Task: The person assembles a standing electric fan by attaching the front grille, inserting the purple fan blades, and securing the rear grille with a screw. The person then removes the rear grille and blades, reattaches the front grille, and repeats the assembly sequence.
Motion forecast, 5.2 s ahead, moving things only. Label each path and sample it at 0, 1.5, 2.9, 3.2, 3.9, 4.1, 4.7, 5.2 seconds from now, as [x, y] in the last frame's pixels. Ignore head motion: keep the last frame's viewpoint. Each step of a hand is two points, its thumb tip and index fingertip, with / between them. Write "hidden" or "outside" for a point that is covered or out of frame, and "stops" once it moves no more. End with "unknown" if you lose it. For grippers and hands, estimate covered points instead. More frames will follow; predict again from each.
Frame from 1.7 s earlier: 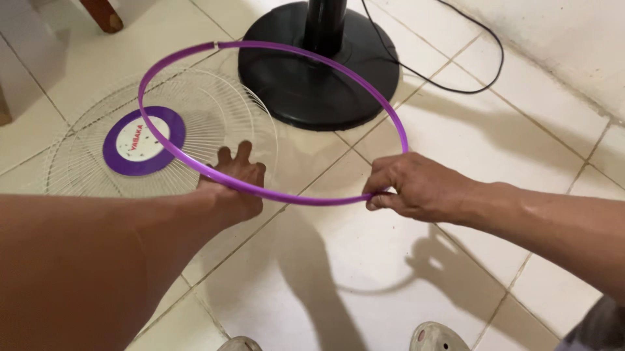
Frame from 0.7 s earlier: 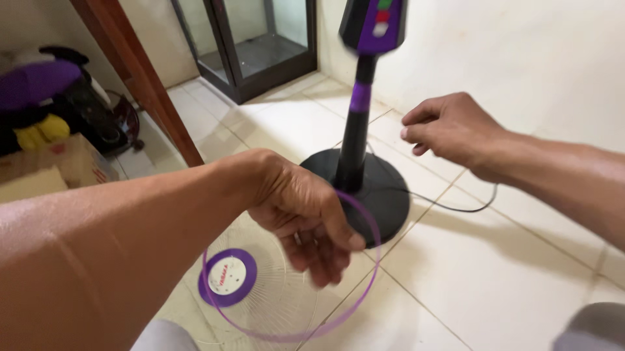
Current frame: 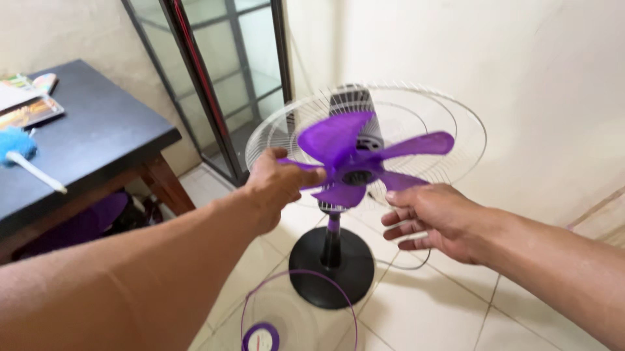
purple fan blades: [356, 168] [377, 169] [374, 168] [373, 171] [377, 170] [374, 162] stops
black blade cap: [357, 177] [369, 178] [372, 181] [370, 185] [383, 202] [363, 204] [294, 212] [296, 147]
left hand: [322, 177]/[287, 158] [355, 172]/[347, 175] [345, 173]/[337, 180] [346, 174]/[340, 175] [340, 180]/[335, 154] [332, 176]/[315, 178] [281, 178]/[305, 195] [293, 133]/[307, 122]
right hand: [387, 198]/[387, 207] [376, 181]/[372, 182] [394, 184]/[385, 190] [394, 186]/[382, 191] [404, 186]/[379, 195] [396, 181]/[363, 201] [380, 163]/[388, 174] [368, 153]/[368, 156]

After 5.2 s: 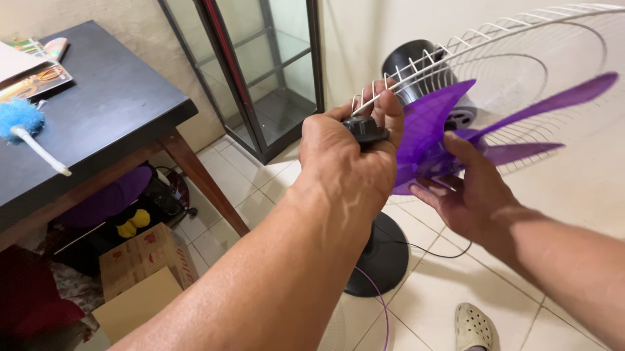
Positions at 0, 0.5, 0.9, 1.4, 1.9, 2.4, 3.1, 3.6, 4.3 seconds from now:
purple fan blades: [451, 153] [468, 209] [452, 257] [472, 300] [411, 310] [410, 316] [414, 310] stops
black blade cap: [363, 131] [360, 111] [328, 241] [382, 306] [353, 326] [359, 339] [355, 328] stops
white wire rear grille: [454, 109] [454, 109] [454, 109] [454, 109] [454, 109] [454, 109] [454, 109] [454, 109] [427, 83]
black ring lock nut: hidden [416, 120] [416, 120] [416, 120] [416, 120] [416, 120] [416, 120] [416, 120] [426, 106]
left hand: [352, 110]/[372, 95] [326, 84]/[355, 92] [324, 205]/[328, 216] [384, 295]/[380, 298] [355, 321]/[349, 326] [360, 334]/[355, 334] [399, 266]/[385, 260] [466, 90]/[430, 59] [316, 93]/[347, 67]
right hand: [445, 138]/[437, 140] [446, 197]/[455, 200] [435, 252]/[469, 242] [456, 306]/[462, 289] [402, 321]/[413, 296] [401, 322]/[414, 300] [445, 225]/[442, 220] [476, 111]/[468, 126] [407, 115]/[420, 110]

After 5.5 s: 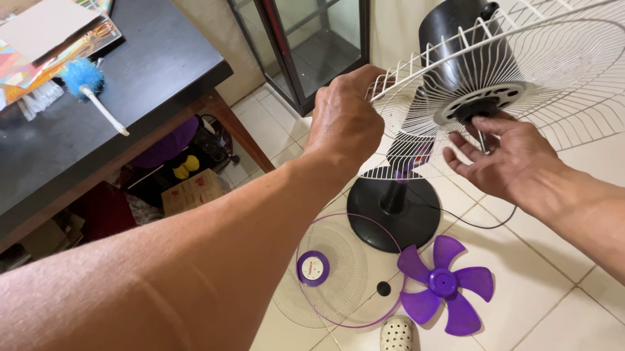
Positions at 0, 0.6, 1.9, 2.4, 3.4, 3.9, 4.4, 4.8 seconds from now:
white wire rear grille: [478, 101] [480, 104] [475, 108] [476, 107] [514, 190] [499, 255] [459, 250] [457, 258]
black ring lock nut: [477, 109] [477, 111] [471, 118] [471, 117] [539, 234] [563, 294] [493, 288] [468, 280]
left hand: [360, 114]/[387, 79] [360, 112]/[391, 77] [356, 113]/[387, 82] [350, 116]/[379, 77] [386, 198]/[425, 157] [459, 272]/[451, 263] [428, 269]/[427, 271] [423, 286]/[422, 287]
right hand: [479, 111]/[474, 115] [503, 110]/[490, 115] [488, 109]/[470, 120] [500, 114]/[454, 141] [559, 208]/[541, 219] [565, 283]/[568, 291] [481, 288]/[488, 281] [463, 289]/[463, 280]

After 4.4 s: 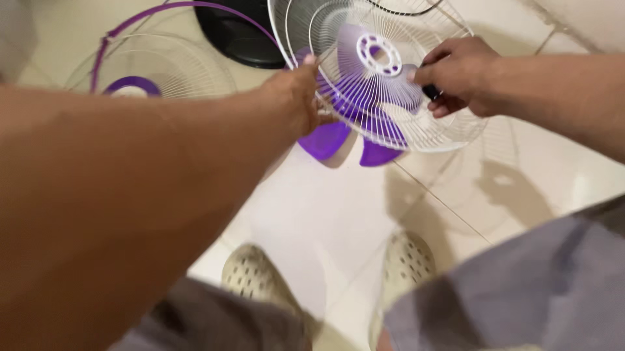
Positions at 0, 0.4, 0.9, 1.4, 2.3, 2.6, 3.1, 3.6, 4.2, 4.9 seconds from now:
purple plastic rim ring: [195, 98] [195, 98] [195, 98] [195, 98] [186, 126] [169, 117] [77, 94] stops
white wire rear grille: [378, 55] [373, 87] [375, 81] stops
black ring lock nut: [430, 88] [393, 108] [384, 122] [381, 115] stops
left hand: [313, 60]/[319, 76] [321, 118]/[324, 125] [277, 136]/[279, 140] [229, 138]/[232, 147] [241, 226]/[234, 214] [196, 208]/[193, 193] [194, 123]/[178, 68] unknown
right hand: [411, 80]/[422, 72] [384, 118]/[385, 107] [374, 119]/[383, 106] [377, 118]/[395, 97] [351, 91]/[355, 83] [347, 82]/[350, 74] outside unknown

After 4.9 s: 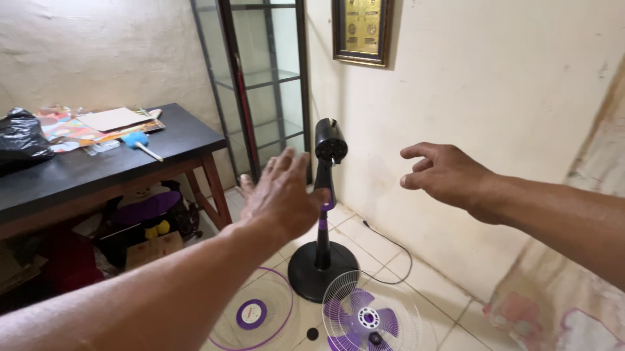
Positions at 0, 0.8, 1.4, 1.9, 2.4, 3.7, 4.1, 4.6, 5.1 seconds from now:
black oscillation knob pin: [333, 123] [333, 123] [341, 112] [349, 113] [360, 218] hidden [354, 335] stops
left hand: [326, 192]/[302, 151] [342, 153]/[339, 131] [341, 165]/[348, 146] [347, 135]/[340, 130] [350, 223]/[347, 224] [319, 267]/[302, 247] [323, 173]/[293, 148] [304, 150]/[276, 128] [348, 174]/[328, 154]
right hand: [400, 179]/[405, 158] [359, 127]/[361, 123] [353, 119]/[354, 119] [362, 121]/[362, 123] [369, 220]/[369, 224] [374, 270]/[382, 260] [375, 181]/[387, 158] [370, 161]/[385, 129] [407, 186]/[414, 165]

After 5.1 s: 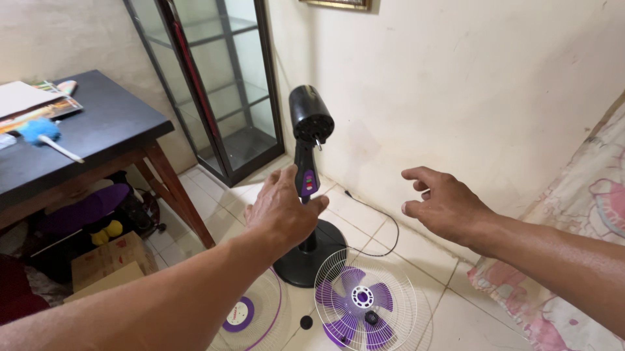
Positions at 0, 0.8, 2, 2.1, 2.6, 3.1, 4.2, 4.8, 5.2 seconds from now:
white wire rear grille: [362, 297] [362, 297] [362, 297] [362, 306] [363, 311] [366, 266] [325, 146] [319, 130] [317, 124]
black ring lock nut: [371, 318] [371, 318] [366, 314] [368, 316] [382, 304] [381, 278] [328, 163] [324, 154] [322, 153]
left hand: [326, 203]/[296, 171] [346, 311]/[340, 307] [309, 307]/[302, 311] [314, 302]/[307, 310] [325, 305]/[325, 312] [326, 245]/[324, 249] [276, 99]/[287, 100] [271, 85]/[282, 82] [270, 82]/[279, 74]
right hand: [401, 208]/[407, 175] [381, 298]/[380, 286] [364, 317]/[364, 311] [365, 314]/[365, 309] [383, 293]/[378, 306] [376, 267]/[374, 273] [325, 149]/[326, 159] [320, 140]/[327, 143] [319, 136]/[326, 140]

